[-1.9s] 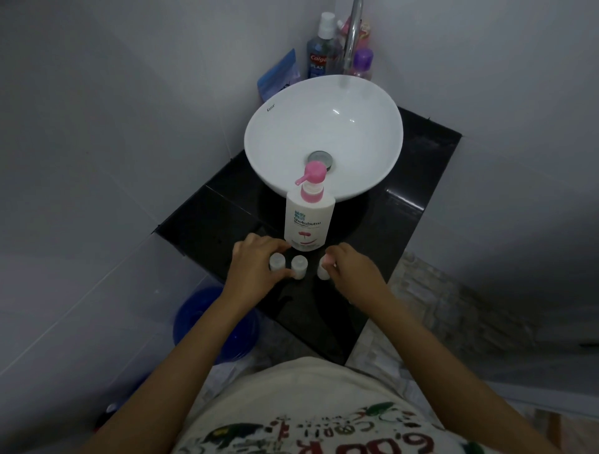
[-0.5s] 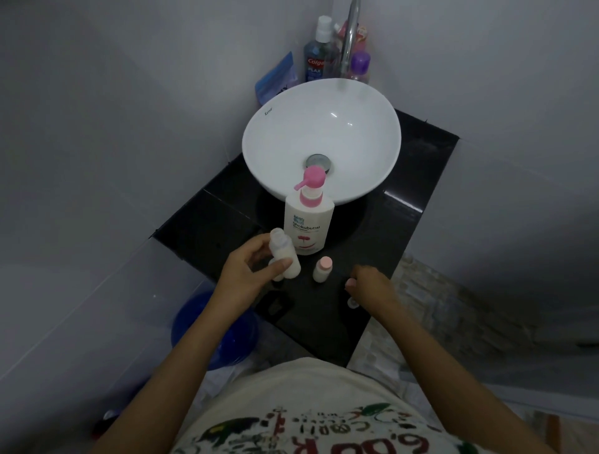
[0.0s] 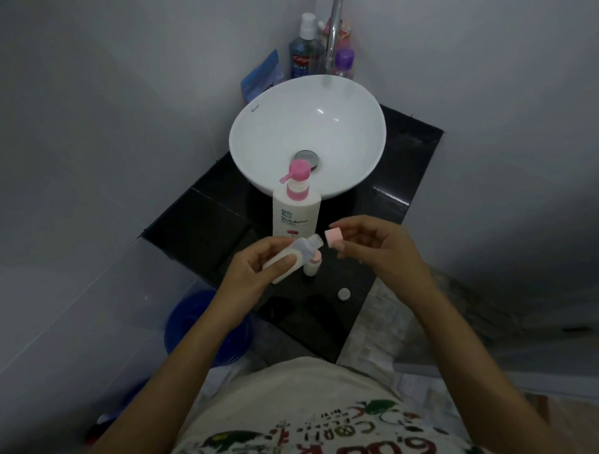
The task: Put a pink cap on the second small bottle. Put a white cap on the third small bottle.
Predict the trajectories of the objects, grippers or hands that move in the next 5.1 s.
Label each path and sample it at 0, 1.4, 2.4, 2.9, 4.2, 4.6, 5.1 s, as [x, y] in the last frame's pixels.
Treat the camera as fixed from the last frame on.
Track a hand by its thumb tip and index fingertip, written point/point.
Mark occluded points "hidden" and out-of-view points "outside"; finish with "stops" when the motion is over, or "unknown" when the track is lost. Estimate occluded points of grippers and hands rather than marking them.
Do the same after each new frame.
small translucent white bottle: [290, 259] [292, 267] [296, 272] [303, 278] [289, 266] stops
small pink cap: [334, 238] [327, 260] [329, 264] [315, 262] [289, 256] stops
small white cap: [343, 294] [343, 294] [343, 294] hidden [343, 294] [344, 295] [329, 249]
left hand: [292, 258]/[298, 240] [298, 267]/[302, 252] [304, 275]/[305, 260] [297, 285]/[286, 265] [269, 273]/[267, 257] [260, 268]/[257, 245] [269, 263]/[275, 243]
right hand: [336, 246]/[330, 228] [325, 263]/[323, 255] [327, 261]/[322, 260] [309, 266]/[307, 254] [340, 285]/[345, 271] [341, 293]/[344, 290] [330, 251]/[324, 242]

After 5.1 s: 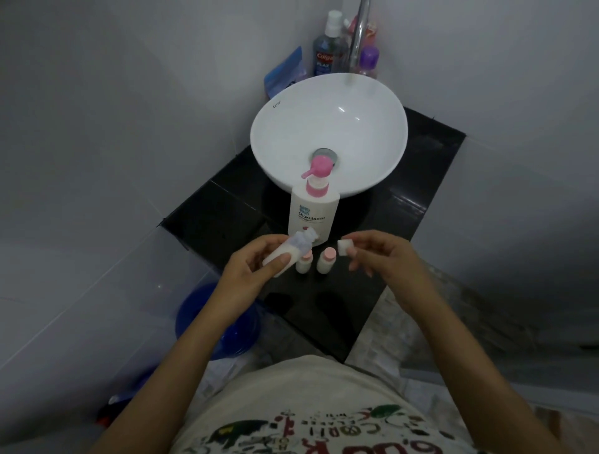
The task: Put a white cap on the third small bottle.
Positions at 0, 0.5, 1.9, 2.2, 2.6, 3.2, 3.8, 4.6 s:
small translucent white bottle: [290, 252] [314, 267] [314, 272] [311, 271] [314, 269] [313, 266] [310, 268] [283, 254]
small white cap: [345, 247] [349, 257] [348, 266] [345, 266] [348, 264] [346, 261] [336, 259] [288, 236]
left hand: [287, 257]/[294, 238] [316, 272]/[322, 252] [315, 275]/[323, 255] [312, 273]/[320, 254] [315, 271]/[325, 252] [316, 269]/[324, 252] [310, 274]/[311, 247] [287, 266]/[284, 247]
right hand: [348, 249]/[342, 240] [353, 264]/[347, 246] [354, 250]/[350, 270] [347, 253]/[345, 268] [351, 248]/[346, 265] [344, 260]/[340, 258] [338, 252]/[336, 261] [341, 249]/[339, 251]

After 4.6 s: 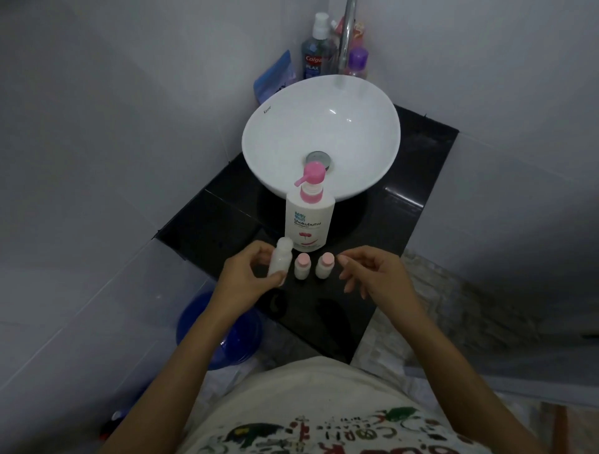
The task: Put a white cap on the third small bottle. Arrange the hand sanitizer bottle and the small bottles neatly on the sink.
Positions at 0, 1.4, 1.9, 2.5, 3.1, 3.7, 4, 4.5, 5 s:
white pump bottle with pink top: [309, 216] [307, 218] [212, 190] [167, 190] stops
small translucent white bottle: [302, 268] [302, 268] [302, 268] [302, 268] [302, 268] [301, 268] [302, 267] [246, 239] [199, 218]
small translucent white bottle: [280, 263] [281, 262] [281, 262] [281, 262] [281, 262] [281, 263] [281, 264] [216, 245] [183, 232]
small pink cap: [303, 259] [303, 259] [303, 259] [303, 259] [303, 259] [303, 261] [303, 261] [247, 227] [196, 208]
small white cap: [285, 244] [280, 255] [280, 255] [280, 255] [280, 255] [281, 256] [281, 257] [210, 238] [177, 225]
left hand: [285, 275]/[281, 255] [293, 232]/[293, 211] [209, 213]/[197, 196] [171, 207]/[156, 202] [156, 217]/[149, 212] [288, 277]/[287, 248] [282, 270]/[284, 254] [219, 248]/[211, 235] [189, 233]/[179, 230]
right hand: [339, 256]/[337, 257] [318, 234]/[318, 221] [238, 201]/[232, 192] [191, 195]/[180, 184] [206, 192]/[206, 181] [299, 269]/[305, 254] [299, 268]/[306, 259] [244, 241]/[249, 231] [194, 217]/[200, 209]

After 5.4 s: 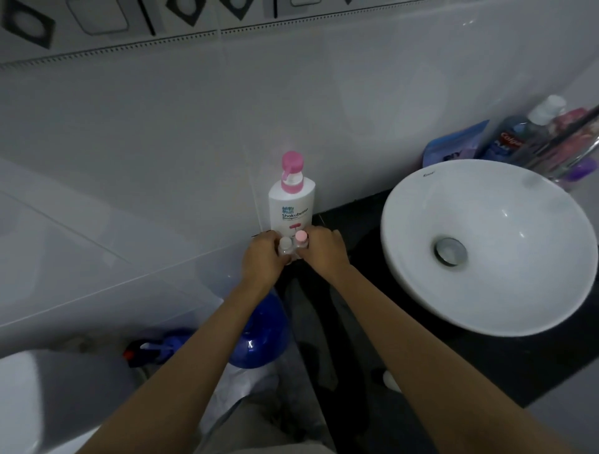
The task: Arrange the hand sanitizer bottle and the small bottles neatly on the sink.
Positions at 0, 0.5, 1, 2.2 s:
small translucent white bottle: [391, 382] [391, 382] [397, 381] [316, 243]
left hand: [292, 256]/[283, 248] [298, 286]/[291, 271] [329, 358]/[317, 337] [319, 354]/[327, 324]
right hand: [298, 242]/[303, 238] [356, 294]/[364, 277] [390, 389]/[406, 374] [319, 244]/[319, 235]

